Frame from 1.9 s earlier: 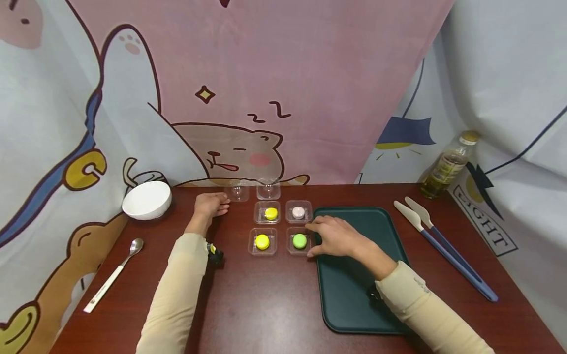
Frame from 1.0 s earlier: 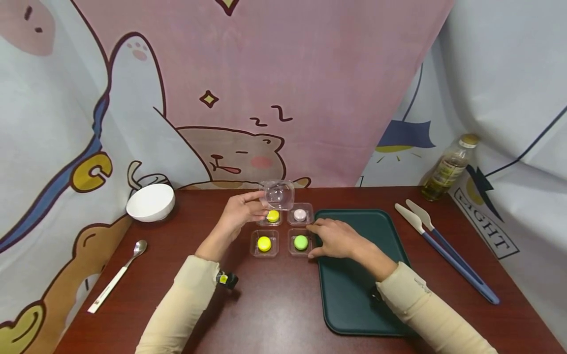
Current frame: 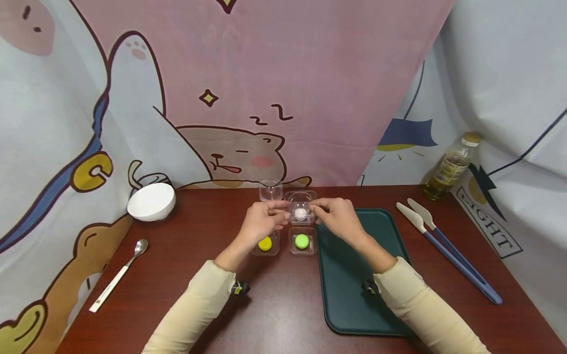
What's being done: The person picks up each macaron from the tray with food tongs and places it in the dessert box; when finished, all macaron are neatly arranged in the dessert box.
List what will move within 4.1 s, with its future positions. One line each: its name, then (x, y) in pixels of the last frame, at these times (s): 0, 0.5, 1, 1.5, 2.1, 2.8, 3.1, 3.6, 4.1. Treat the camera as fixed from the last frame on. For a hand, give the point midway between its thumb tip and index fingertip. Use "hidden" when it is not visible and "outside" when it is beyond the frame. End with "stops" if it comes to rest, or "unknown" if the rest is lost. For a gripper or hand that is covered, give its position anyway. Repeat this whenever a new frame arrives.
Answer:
clear plastic lid: (301, 206) (303, 210) (304, 212) (302, 220) (301, 235) (302, 238) stops
left hand: (297, 210) (301, 209) (302, 214) (302, 221) (301, 234) (302, 240) (302, 242) stops
right hand: (316, 206) (319, 201) (319, 203) (320, 222) (317, 235) (317, 239) stops

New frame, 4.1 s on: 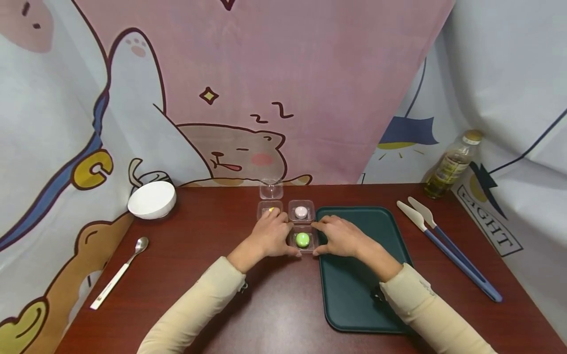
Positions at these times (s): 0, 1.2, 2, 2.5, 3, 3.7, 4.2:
clear plastic lid: (271, 191) (271, 191) (271, 191) (270, 190) (271, 190) (278, 187) (282, 185)
left hand: (302, 243) (266, 233) (267, 240) stops
right hand: (318, 239) (301, 203) (293, 189) (290, 193) (291, 194) (299, 189) (310, 189)

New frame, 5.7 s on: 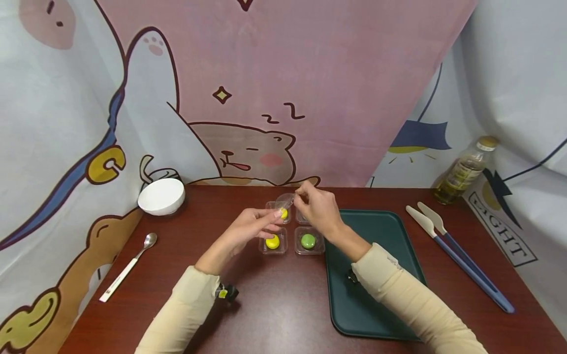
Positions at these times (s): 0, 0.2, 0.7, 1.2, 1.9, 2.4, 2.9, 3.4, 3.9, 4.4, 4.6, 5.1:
clear plastic lid: (285, 206) (285, 207) (279, 221) (276, 236) (274, 239) stops
left hand: (288, 215) (287, 216) (276, 225) (274, 236) (273, 239) stops
right hand: (304, 195) (305, 197) (299, 213) (292, 235) (288, 240) (289, 241) (289, 243) (290, 245) (290, 244) (290, 246) (290, 245) (293, 238)

